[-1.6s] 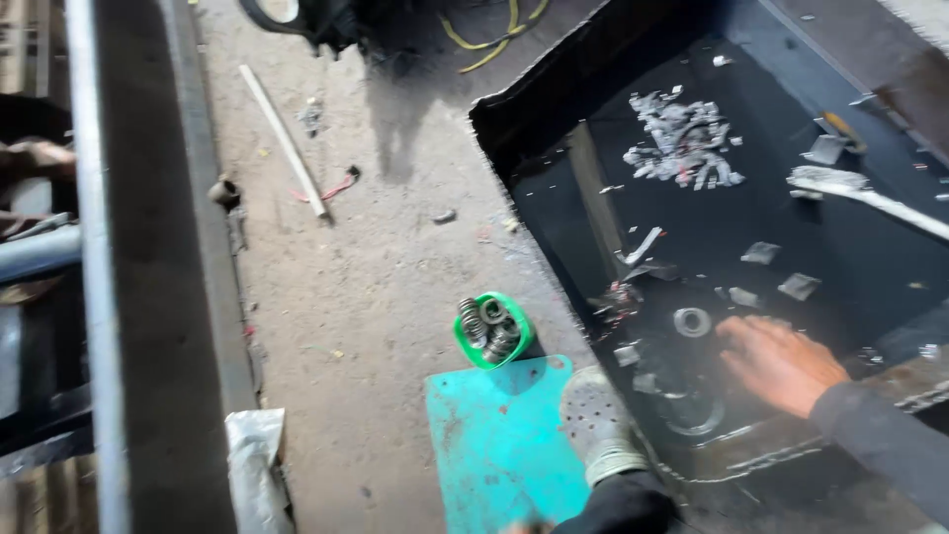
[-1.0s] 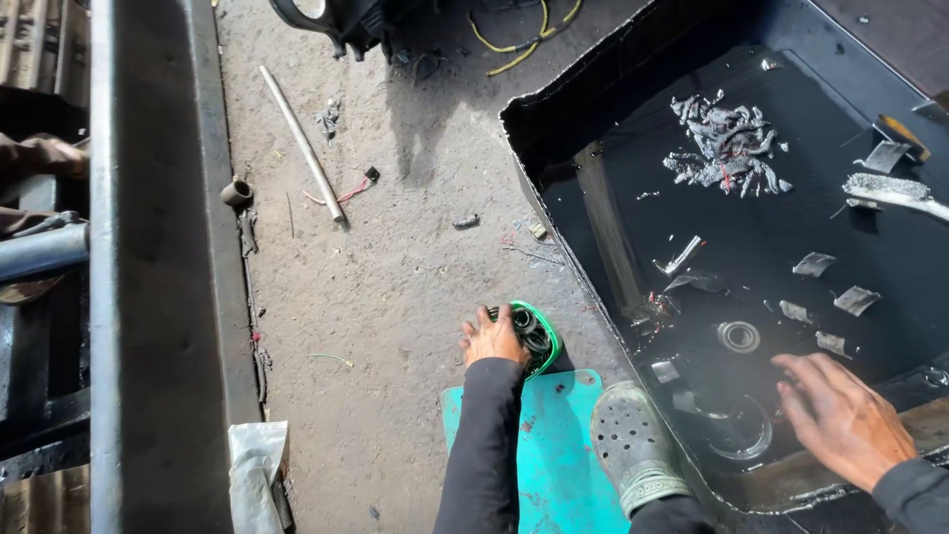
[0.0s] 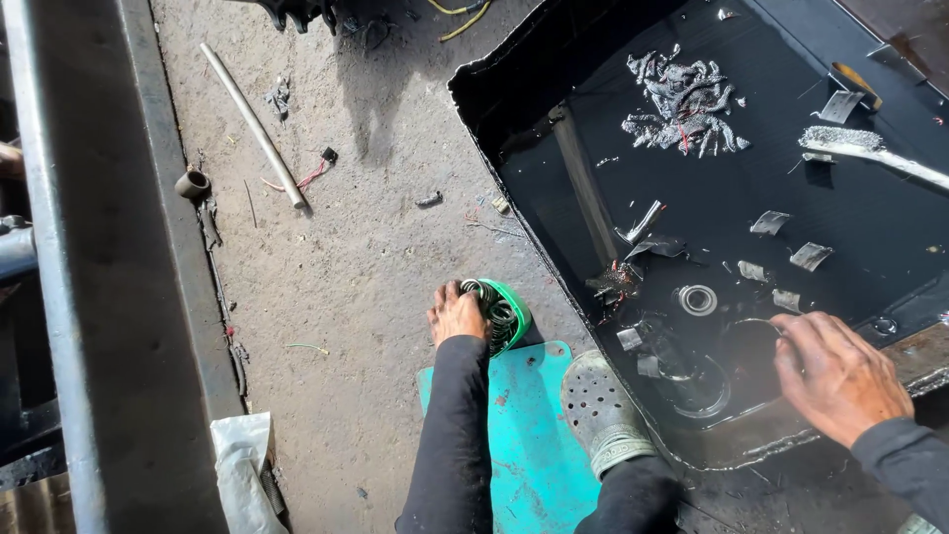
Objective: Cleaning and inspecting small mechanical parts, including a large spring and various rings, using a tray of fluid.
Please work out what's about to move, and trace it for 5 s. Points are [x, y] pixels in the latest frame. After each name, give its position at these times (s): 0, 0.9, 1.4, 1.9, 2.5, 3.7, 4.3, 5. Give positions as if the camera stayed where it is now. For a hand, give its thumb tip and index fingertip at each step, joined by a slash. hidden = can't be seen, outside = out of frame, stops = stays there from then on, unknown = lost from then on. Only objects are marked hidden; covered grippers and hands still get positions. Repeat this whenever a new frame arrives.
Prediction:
large steel coil spring: hidden hidden hidden [490, 294] [674, 399] hidden hidden [868, 437]
left hand: [486, 324]/[479, 297] [472, 311]/[475, 299] [463, 314]/[466, 306] [494, 322]/[493, 297] [650, 450]/[682, 412] [482, 310]/[472, 301] [483, 304]/[472, 299] [701, 431]/[721, 409]
right hand: [787, 346]/[782, 322] [788, 348]/[786, 321] [785, 348]/[786, 318] [775, 343]/[782, 314] [681, 393]/[681, 378] unknown

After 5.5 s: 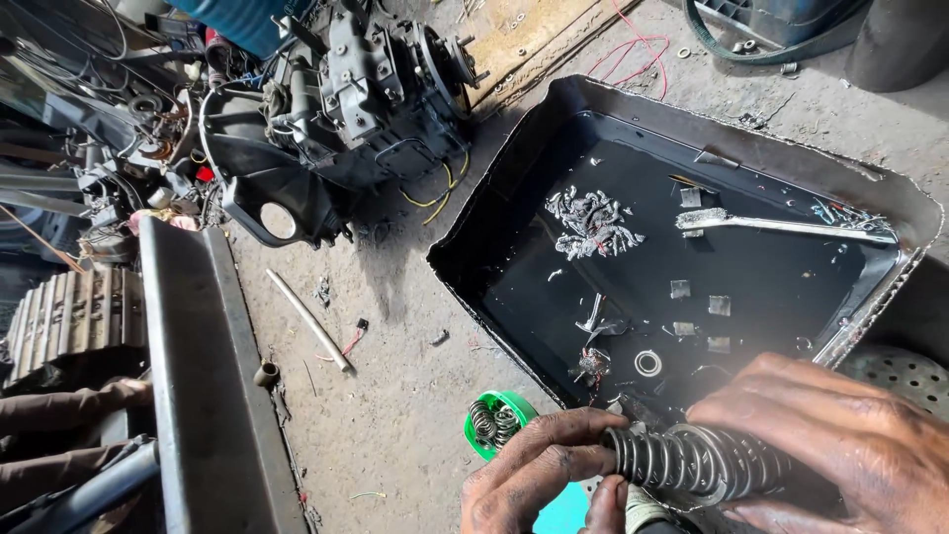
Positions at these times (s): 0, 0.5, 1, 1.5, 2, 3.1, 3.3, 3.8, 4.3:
large steel coil spring: [730, 464] [730, 460] [744, 453] [737, 454] [738, 455] [731, 429] [700, 412] [689, 300] [759, 370]
narrow steel coil spring: [652, 457] [638, 451] [616, 443] [619, 447] [628, 442] [651, 419] hidden hidden hidden
left hand: [620, 472]/[620, 463] [610, 466]/[561, 434] [558, 448]/[524, 419] [559, 453]/[529, 408] [577, 450]/[541, 386] [626, 434]/[609, 389] [628, 426]/[632, 408] [482, 416]/[488, 391] [489, 475]/[478, 456]
right hand: [739, 514]/[698, 416] [734, 511]/[690, 417] [735, 506]/[700, 414] [737, 508]/[698, 413] [728, 505]/[698, 406] [713, 473]/[744, 363] [718, 465]/[725, 398] [714, 327]/[711, 307] [782, 377]/[771, 365]

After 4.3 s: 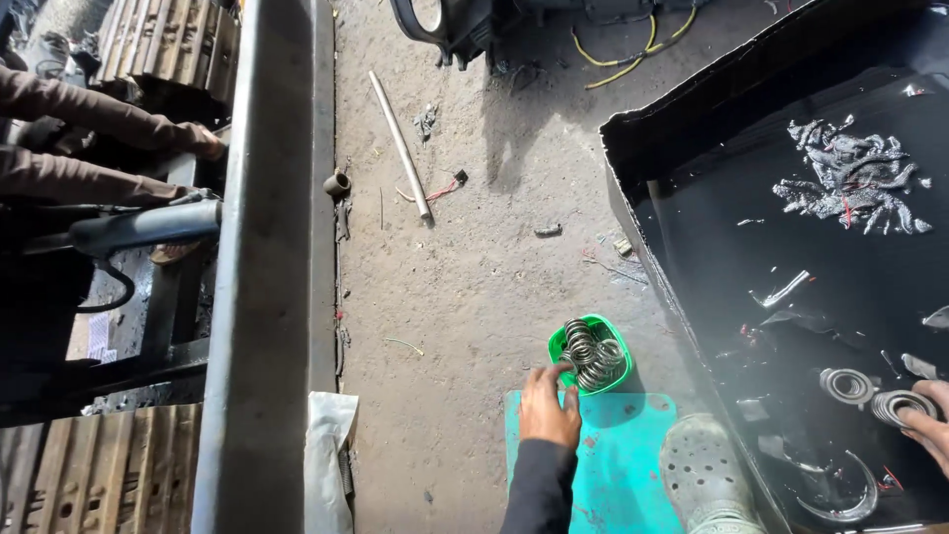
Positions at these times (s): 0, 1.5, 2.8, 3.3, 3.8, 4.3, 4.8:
large steel coil spring: [902, 408] hidden outside stops
left hand: [574, 387]/[568, 364] outside outside outside outside outside outside
right hand: [901, 421]/[898, 405] outside outside outside outside outside outside

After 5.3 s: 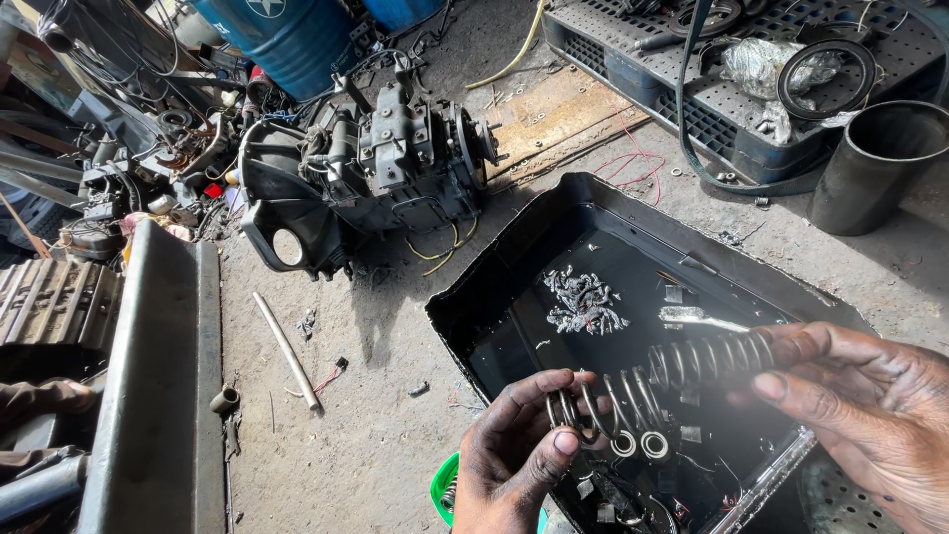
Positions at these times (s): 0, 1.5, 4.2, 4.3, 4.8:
large steel coil spring: [603, 406] [642, 402] [612, 428] stops
steel coil spring: hidden hidden [478, 445] [535, 430] [593, 458]
left hand: [572, 424]/[568, 378] [631, 433]/[622, 421] [480, 470]/[467, 439] [537, 457]/[522, 434] [599, 465]/[576, 458]
right hand: [770, 389]/[761, 365] [723, 424]/[707, 383] [803, 474]/[769, 431] [781, 461]/[758, 415] [793, 508]/[769, 455]

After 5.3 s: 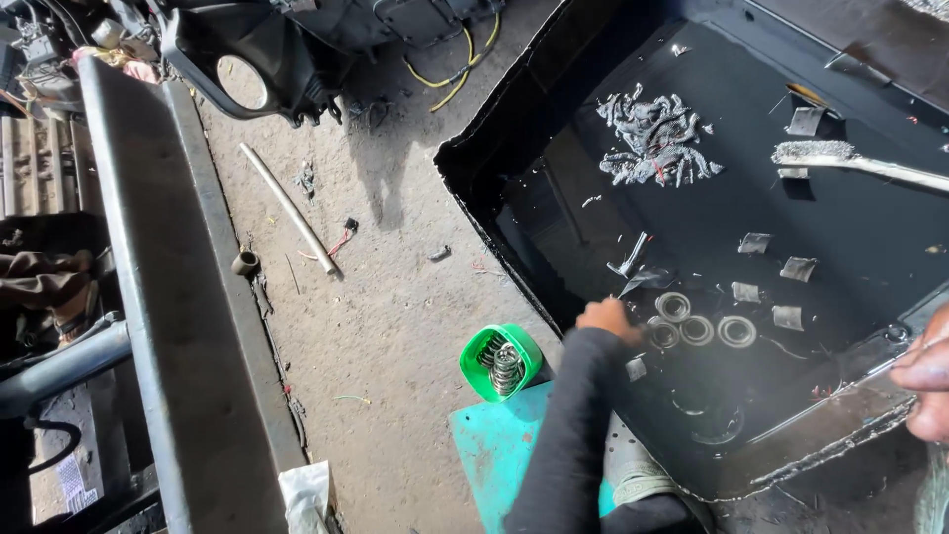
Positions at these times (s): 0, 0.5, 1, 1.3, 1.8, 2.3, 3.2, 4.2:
steel coil spring: hidden hidden hidden [524, 313] [751, 374] [753, 440] [603, 291] [621, 301]
left hand: [651, 328]/[624, 318] [492, 370]/[495, 344] [477, 373]/[476, 352] [506, 318]/[508, 309] [727, 384]/[723, 386] [703, 425]/[730, 438] [605, 316]/[598, 293] [622, 327]/[620, 305]
right hand: [910, 366]/[892, 382] [898, 378]/[868, 370] [891, 348]/[859, 342] [850, 422]/[817, 340] [812, 447]/[782, 366] [845, 493]/[828, 444] [904, 405]/[909, 225] [891, 427]/[852, 268]

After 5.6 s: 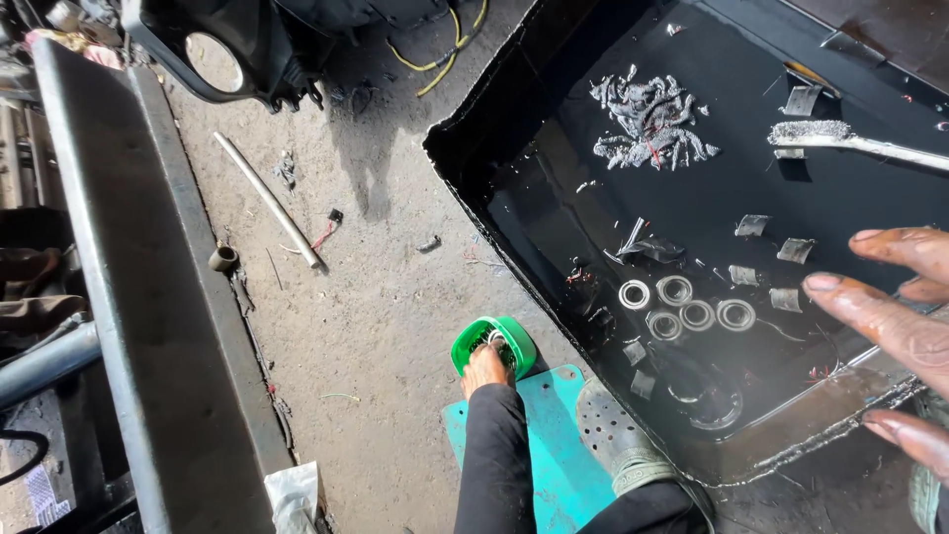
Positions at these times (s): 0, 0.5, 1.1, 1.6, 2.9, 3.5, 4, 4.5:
steel coil spring: [497, 343] [495, 338] [598, 296] [619, 295] [628, 289] [628, 289] [628, 289] hidden
steel coil spring: hidden hidden hidden hidden hidden [527, 313] [571, 281] [647, 269]
left hand: [498, 364]/[498, 342] [481, 330]/[474, 319] [588, 306]/[582, 291] [619, 312]/[614, 300] [506, 361]/[507, 355] [521, 319]/[511, 303] [575, 286]/[562, 268] [641, 288]/[648, 275]
right hand: [856, 413]/[823, 295] [888, 442]/[825, 302] [915, 505]/[849, 354] [905, 466]/[836, 317] [853, 425]/[792, 320] [884, 455]/[796, 329] [876, 480]/[806, 332] [900, 498]/[829, 343]

